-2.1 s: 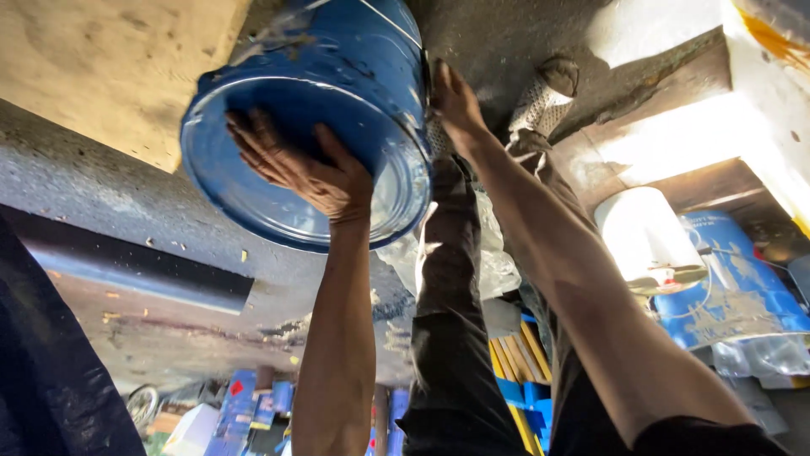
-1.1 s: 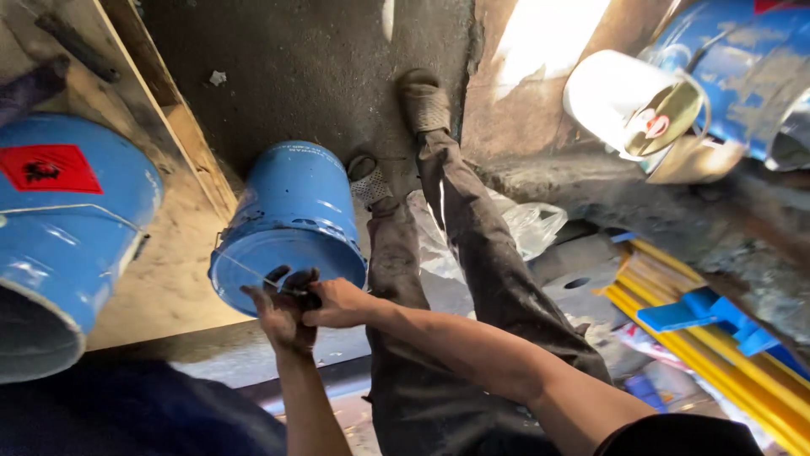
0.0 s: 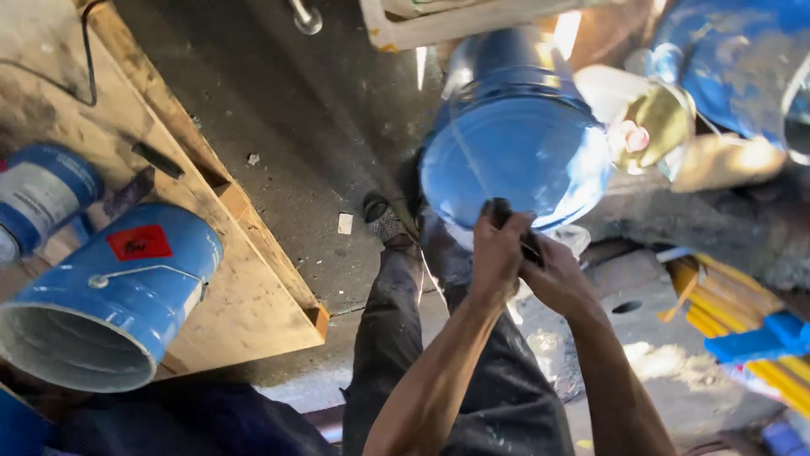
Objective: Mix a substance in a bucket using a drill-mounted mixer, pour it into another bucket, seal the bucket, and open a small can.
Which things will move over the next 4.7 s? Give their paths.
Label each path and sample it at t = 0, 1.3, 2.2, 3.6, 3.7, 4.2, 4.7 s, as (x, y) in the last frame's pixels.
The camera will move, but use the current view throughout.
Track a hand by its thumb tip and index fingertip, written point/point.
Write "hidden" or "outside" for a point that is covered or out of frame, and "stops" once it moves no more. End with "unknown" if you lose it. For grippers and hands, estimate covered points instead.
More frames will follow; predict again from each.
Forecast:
large blue bucket with blue lid: (513, 139) outside hidden hidden hidden hidden hidden
black-handled screwdriver: (146, 152) (118, 153) outside outside outside outside outside
small blue can with grey lid: (40, 196) (40, 196) (40, 196) (34, 221) stops
left hand: (535, 217)/(523, 213) (12, 336)/(22, 320) outside outside outside outside outside
right hand: (520, 261)/(516, 242) (142, 174)/(160, 159) outside outside outside outside outside

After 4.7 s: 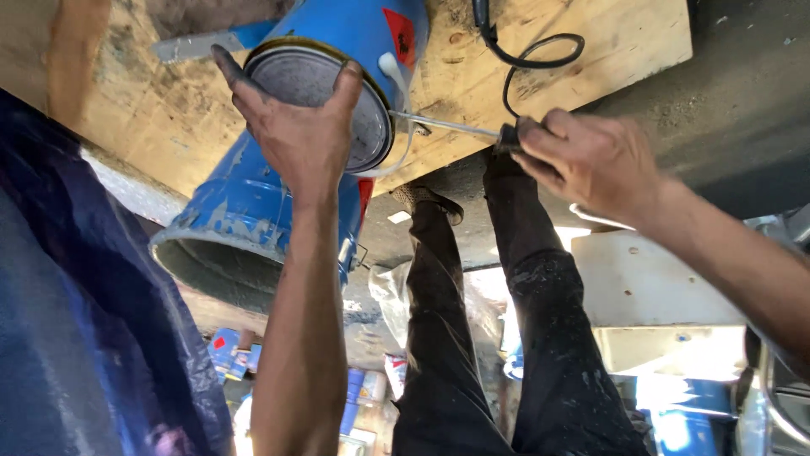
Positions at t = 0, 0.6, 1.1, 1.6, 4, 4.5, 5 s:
black-handled screwdriver: (500, 136) (468, 212) (455, 231) (456, 196) (390, 226) (409, 189) (444, 236)
small blue can with grey lid: (329, 82) (340, 92) (357, 87) (358, 93) hidden hidden (374, 110)
left hand: (352, 76)/(210, 57) (344, 90)/(223, 62) (349, 125)/(252, 77) (346, 131)/(278, 91) unknown
right hand: (524, 165)/(532, 141) (482, 242)/(492, 216) (459, 261)/(477, 235) (460, 219)/(474, 190) (390, 251)/(411, 248) (409, 201)/(424, 193) (439, 268)/(465, 240)

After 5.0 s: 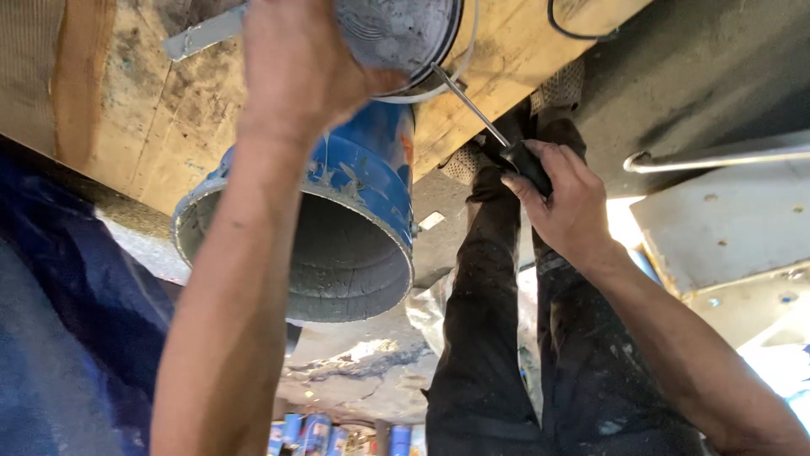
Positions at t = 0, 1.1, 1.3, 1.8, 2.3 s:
black-handled screwdriver: (502, 142) (481, 142) (480, 145) (534, 109) (539, 110)
small blue can with grey lid: (392, 38) (400, 25) (405, 26) (395, 16) (393, 15)
left hand: (399, 71)/outside (414, 84)/outside (411, 86)/outside (405, 95)/outside (407, 92)/outside
right hand: (504, 181)/(529, 144) (499, 161)/(485, 168) (505, 160)/(490, 189) (542, 133)/(562, 112) (547, 130)/(566, 112)

